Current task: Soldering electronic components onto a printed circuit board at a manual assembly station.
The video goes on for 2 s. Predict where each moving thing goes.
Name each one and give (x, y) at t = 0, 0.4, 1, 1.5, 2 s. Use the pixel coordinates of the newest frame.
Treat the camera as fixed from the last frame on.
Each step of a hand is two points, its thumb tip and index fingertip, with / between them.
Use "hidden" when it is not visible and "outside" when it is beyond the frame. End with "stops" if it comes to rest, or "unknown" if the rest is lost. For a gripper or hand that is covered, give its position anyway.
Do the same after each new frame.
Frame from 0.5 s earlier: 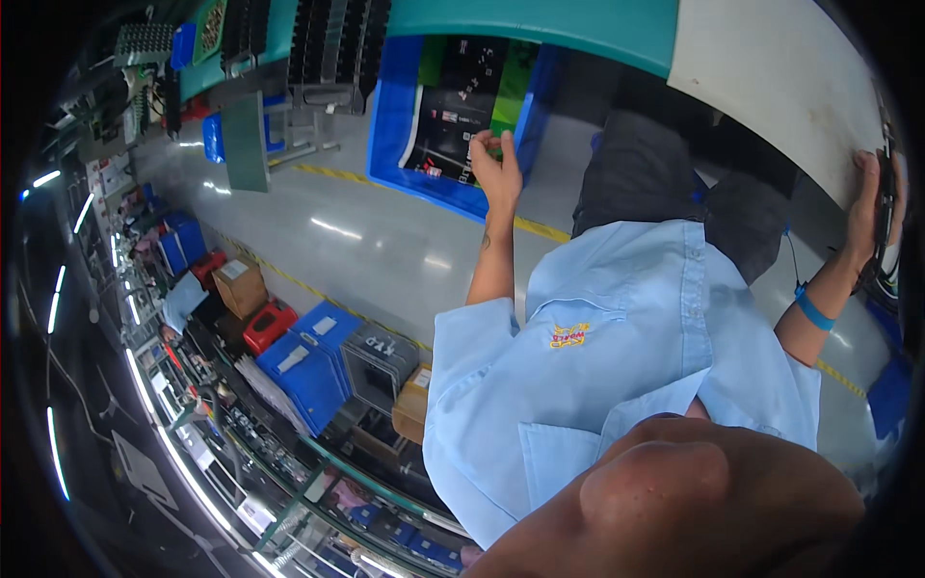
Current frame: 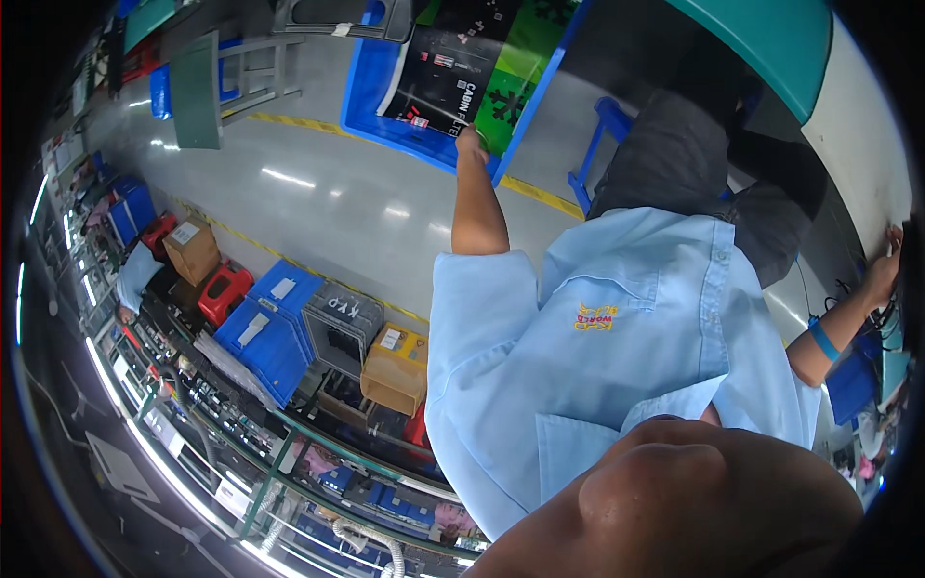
black and green printed cardboard sheet: (476, 68) (476, 68) (470, 63) (474, 57) (451, 64)
left hand: (464, 123)/(469, 123) (486, 118)/(493, 118) (478, 102)/(485, 100) (456, 96)/(465, 94) (414, 102)/(423, 92)

